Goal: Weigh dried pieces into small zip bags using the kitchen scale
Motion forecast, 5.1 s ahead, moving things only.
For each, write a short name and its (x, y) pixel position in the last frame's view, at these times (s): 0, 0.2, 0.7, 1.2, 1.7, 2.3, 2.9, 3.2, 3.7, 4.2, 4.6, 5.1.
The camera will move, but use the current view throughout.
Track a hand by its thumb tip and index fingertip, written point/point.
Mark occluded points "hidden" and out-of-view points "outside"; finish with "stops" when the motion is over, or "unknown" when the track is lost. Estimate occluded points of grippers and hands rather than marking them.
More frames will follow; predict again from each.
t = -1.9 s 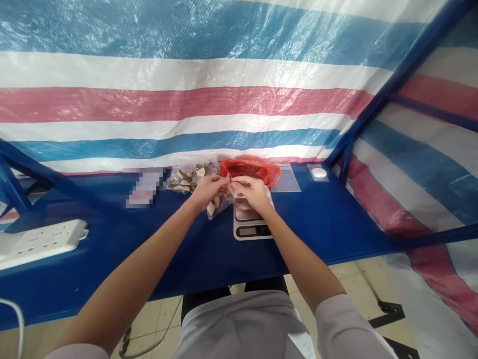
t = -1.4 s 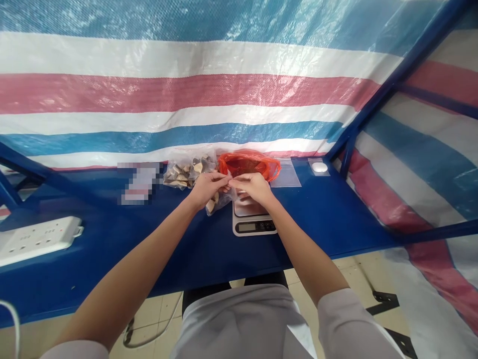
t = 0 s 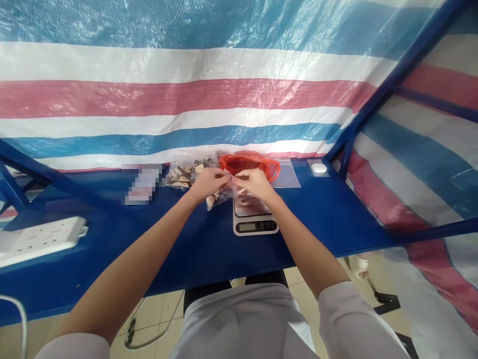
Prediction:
small clear zip bag of dried pieces: (222, 191) (222, 191) (224, 188) (234, 175) (234, 164) (238, 156) (239, 159) (239, 158) (240, 156) (238, 156) stops
left hand: (231, 178)/(229, 184) (230, 178)/(225, 186) (224, 184)/(223, 176) (227, 191)/(229, 181) (226, 176)/(225, 174) (229, 159)/(227, 157) (235, 157)/(234, 154) (230, 154)/(228, 145) (235, 147)/(227, 146) (233, 140)/(229, 144) (234, 143)/(228, 144) (230, 144)/(225, 150)
right hand: (230, 180)/(231, 182) (234, 181)/(233, 184) (237, 179)/(236, 182) (238, 164)/(237, 166) (254, 151)/(251, 150) (250, 151)/(250, 154) (252, 153)/(250, 155) (252, 155)/(249, 158) (253, 159)/(251, 161) (250, 159)/(249, 161) (252, 163)/(252, 166) (252, 159)/(252, 162)

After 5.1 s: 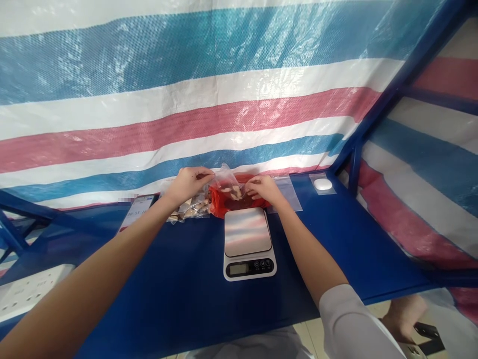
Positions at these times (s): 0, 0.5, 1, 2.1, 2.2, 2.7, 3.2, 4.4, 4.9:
small clear zip bag of dried pieces: (227, 182) (229, 178) (229, 176) (225, 179) (226, 177) (225, 180) (223, 184) (251, 205) (284, 201)
left hand: (217, 176)/(214, 180) (219, 171)/(216, 174) (219, 167)/(217, 170) (212, 169)/(212, 172) (210, 169)/(210, 172) (213, 176)/(212, 174) (204, 178)/(205, 181) (245, 208)/(244, 207) (265, 206)/(264, 201)
right hand: (245, 185)/(245, 188) (247, 186)/(247, 187) (246, 184)/(246, 185) (243, 185)/(246, 186) (244, 186)/(246, 186) (239, 188)/(241, 191) (246, 189)/(247, 187) (267, 192)/(268, 191) (294, 182)/(297, 182)

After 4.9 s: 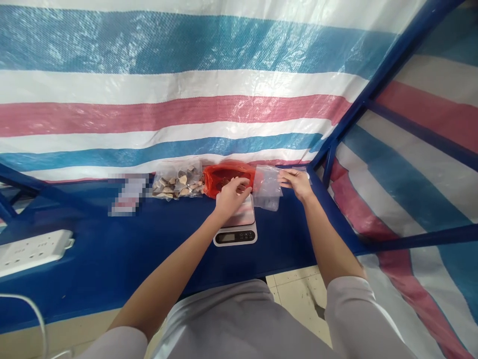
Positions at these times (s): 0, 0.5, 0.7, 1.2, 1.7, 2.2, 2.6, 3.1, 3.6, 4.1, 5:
left hand: (251, 189)/(250, 185) (278, 205)/(278, 202) (277, 205)/(276, 199) (278, 207)/(271, 194) (279, 207)/(271, 194) (285, 205)/(276, 195) (256, 209)/(254, 201) (202, 209)/(204, 201) (204, 213)/(201, 200) (203, 213)/(200, 200) (183, 188)/(184, 179)
right hand: (277, 171)/(279, 172) (282, 168)/(282, 168) (277, 167)/(276, 168) (270, 180)/(266, 176) (268, 182)/(262, 179) (274, 181)/(269, 177) (269, 199)/(264, 194) (257, 205)/(252, 199) (258, 206)/(254, 197) (257, 206)/(253, 198) (260, 203)/(256, 197)

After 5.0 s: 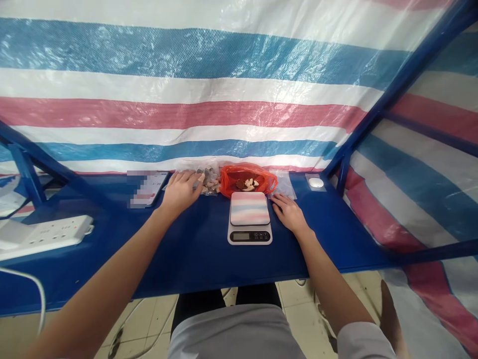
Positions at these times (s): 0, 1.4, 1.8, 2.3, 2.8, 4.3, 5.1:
small clear zip bag of dried pieces: (207, 181) (208, 181) (207, 181) (206, 182) (233, 196) (229, 195) (227, 195)
left hand: (202, 182)/(203, 175) (209, 179)/(212, 174) (205, 173)/(208, 171) (206, 176)/(207, 173) (225, 196)/(226, 191) (236, 178)/(236, 189) (236, 180)/(235, 185)
right hand: (275, 205)/(270, 199) (275, 204)/(269, 199) (276, 205)/(270, 199) (276, 199)/(269, 194) (251, 187)/(249, 175) (234, 176)/(233, 176) (231, 184)/(232, 188)

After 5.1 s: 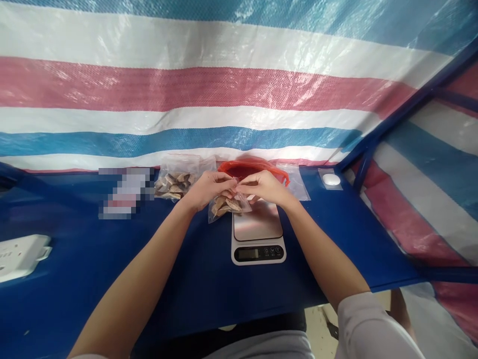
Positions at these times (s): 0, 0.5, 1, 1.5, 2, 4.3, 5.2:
small clear zip bag of dried pieces: (228, 201) (230, 204) (228, 202) (230, 203) (232, 203) (236, 167) (236, 165)
left hand: (241, 183)/(238, 188) (244, 189)/(238, 194) (237, 190)/(233, 195) (238, 187)/(235, 196) (226, 189)/(218, 193) unknown
right hand: (235, 189)/(235, 192) (239, 193)/(238, 196) (242, 188)/(241, 192) (240, 189)/(240, 196) (245, 193)/(245, 194) (255, 162)/(251, 166) (251, 166)/(247, 170)

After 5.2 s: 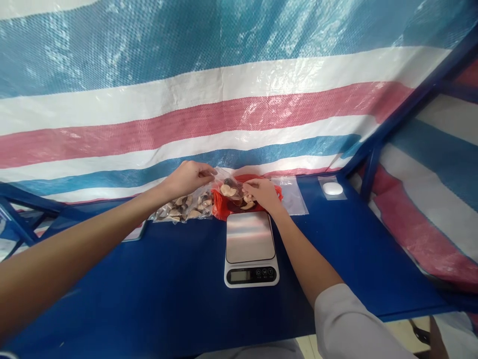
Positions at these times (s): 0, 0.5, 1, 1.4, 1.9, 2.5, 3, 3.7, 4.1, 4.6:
small clear zip bag of dried pieces: (228, 186) (230, 185) (234, 183) (239, 178) (242, 178) (235, 179) (230, 177) (223, 179) stops
left hand: (215, 178)/(217, 176) (220, 176)/(220, 173) (224, 172)/(224, 171) (232, 167)/(232, 170) (233, 171)/(230, 175) (227, 169)/(224, 174) (225, 167)/(221, 172) (216, 168)/(214, 173) (211, 164)/(210, 169) (209, 163)/(209, 168)
right hand: (243, 185)/(241, 189) (247, 186)/(243, 193) (250, 186)/(249, 193) (255, 186)/(255, 192) (260, 188)/(259, 192) (253, 188)/(251, 193) (245, 187)/(245, 192) (240, 191)/(237, 190) stops

